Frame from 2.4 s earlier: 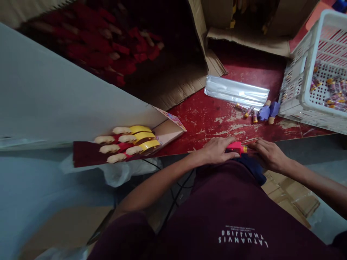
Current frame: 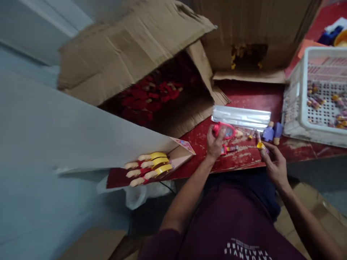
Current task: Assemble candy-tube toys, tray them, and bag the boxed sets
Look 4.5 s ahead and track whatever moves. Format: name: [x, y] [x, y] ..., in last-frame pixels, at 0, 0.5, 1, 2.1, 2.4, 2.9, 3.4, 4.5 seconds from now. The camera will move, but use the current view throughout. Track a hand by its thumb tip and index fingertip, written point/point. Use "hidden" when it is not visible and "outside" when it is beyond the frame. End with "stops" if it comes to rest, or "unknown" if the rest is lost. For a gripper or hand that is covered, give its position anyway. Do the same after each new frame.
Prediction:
pink popsicle-shaped toy: [223, 149] [223, 149] [223, 149] [223, 149] [223, 149] [223, 149] [223, 149] [200, 153]
pink popsicle-shaped toy: [224, 131] [247, 169] [247, 182] [248, 189] [243, 182] [240, 181] [208, 168] [168, 150]
yellow-capped candy tube: [259, 140] [264, 170] [258, 184] [256, 187] [254, 185] [248, 183] [225, 167] hidden
left hand: [224, 129]/[221, 130] [255, 180]/[253, 166] [251, 191]/[254, 181] [244, 189]/[248, 182] [244, 190]/[244, 184] [239, 189]/[241, 182] [199, 172]/[199, 167] [161, 151]/[164, 148]
right hand: [261, 153]/[260, 146] [265, 175]/[260, 167] [262, 189]/[254, 183] [255, 181]/[259, 195] [252, 188]/[252, 187] [245, 181]/[253, 190] [227, 168]/[227, 166] [193, 163]/[203, 150]

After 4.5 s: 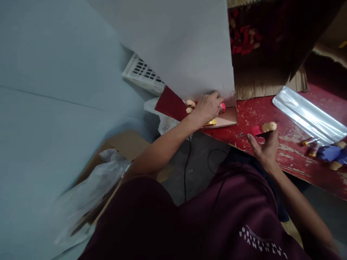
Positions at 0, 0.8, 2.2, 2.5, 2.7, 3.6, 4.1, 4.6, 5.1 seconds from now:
pink popsicle-shaped toy: [259, 130] [220, 108] [222, 110] stops
purple popsicle-shaped toy: [342, 157] hidden [330, 169] [291, 149] [282, 145] [286, 155] [287, 165] [285, 172] [284, 175]
yellow-capped candy tube: [308, 142] [308, 142] [308, 142] [308, 142] [309, 144] [320, 163] [317, 175] [311, 183] [300, 185]
left hand: [220, 106]/[222, 104] [215, 98]/[221, 98] [313, 170]/[306, 161] [306, 158]/[295, 150] [288, 154]/[281, 146] [295, 166]/[280, 158] [296, 178]/[287, 164] [290, 184]/[283, 171] [290, 189]/[281, 180]
right hand: [248, 135]/[262, 129] [216, 114]/[223, 107] [326, 182]/[324, 176] [318, 163]/[310, 157] [314, 140]/[315, 139] [319, 168]/[321, 158] [315, 179]/[313, 171] [310, 187]/[307, 181] [304, 191]/[300, 186]

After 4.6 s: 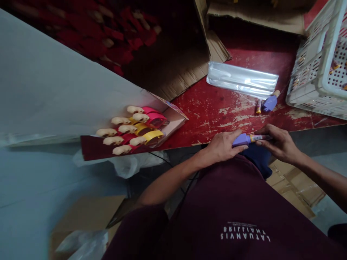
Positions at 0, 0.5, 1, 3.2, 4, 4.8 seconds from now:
purple popsicle-shaped toy: [241, 140] [240, 144] [252, 146] [176, 117] [162, 124] [162, 125]
white-lidded display box: [152, 126] [152, 126] [152, 126] [152, 126] [132, 124] [134, 129]
yellow-capped candy tube: [259, 138] [255, 144] [265, 146] [161, 127] hidden hidden
left hand: [248, 148]/[241, 140] [248, 152]/[241, 149] [247, 149]/[247, 145] [126, 163]/[124, 158] [137, 141]/[82, 144] [126, 141]/[77, 140]
right hand: [257, 143]/[256, 138] [257, 148]/[256, 144] [265, 143]/[264, 151] [169, 123]/[183, 113] [157, 130]/[164, 120] [176, 134]/[174, 117]

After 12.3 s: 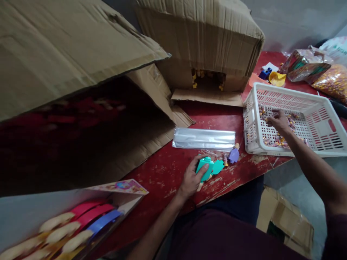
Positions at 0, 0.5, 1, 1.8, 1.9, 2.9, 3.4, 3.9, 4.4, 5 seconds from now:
green popsicle-shaped toy: [204, 169] [244, 205] [247, 220] [250, 225] [247, 217] [179, 166] [176, 167] stops
green popsicle-shaped toy: [208, 162] [200, 167] [200, 167] [200, 167] [200, 167] [200, 167] [200, 160] [208, 163] [209, 175] [189, 185]
yellow-capped candy tube: hidden [266, 203] [267, 227] [257, 225] [258, 221] [186, 157] [183, 153] stops
yellow-capped candy tube: hidden hidden hidden hidden hidden hidden hidden [277, 124] [226, 162] [218, 156]
left hand: [208, 164]/[207, 157] [257, 217]/[252, 197] [259, 235]/[254, 216] [250, 234]/[260, 202] [250, 231]/[256, 194] [185, 161]/[181, 154] [203, 162]/[194, 154] [209, 160]/[211, 152] [218, 169]/[215, 169] [199, 179]/[197, 176]
right hand: [266, 119]/[270, 114] [265, 212]/[260, 196] [266, 234]/[260, 222] [254, 224]/[257, 237] [254, 227]/[253, 223] [269, 122]/[272, 123] [259, 119]/[260, 116] [282, 125]/[281, 118] [226, 172]/[223, 168] [212, 158]/[215, 158]

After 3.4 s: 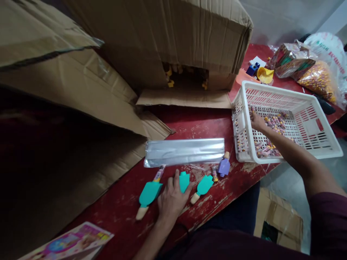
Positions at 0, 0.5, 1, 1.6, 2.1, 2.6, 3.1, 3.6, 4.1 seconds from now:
green popsicle-shaped toy: [184, 181] [191, 204] [196, 205] [167, 233] [205, 257] outside outside outside outside
yellow-capped candy tube: hidden [274, 136] [217, 177] [206, 175] [229, 235] outside outside outside outside
left hand: [189, 181]/[177, 171] [193, 194]/[196, 175] [207, 192]/[204, 190] [182, 215]/[180, 207] [218, 258]/[218, 227] outside/[236, 255] outside/[240, 248] outside outside
right hand: [250, 121]/[251, 118] [280, 138]/[279, 128] [217, 190]/[214, 184] [199, 180]/[203, 177] [232, 241]/[222, 232] outside outside/[246, 259] outside outside/[251, 257]

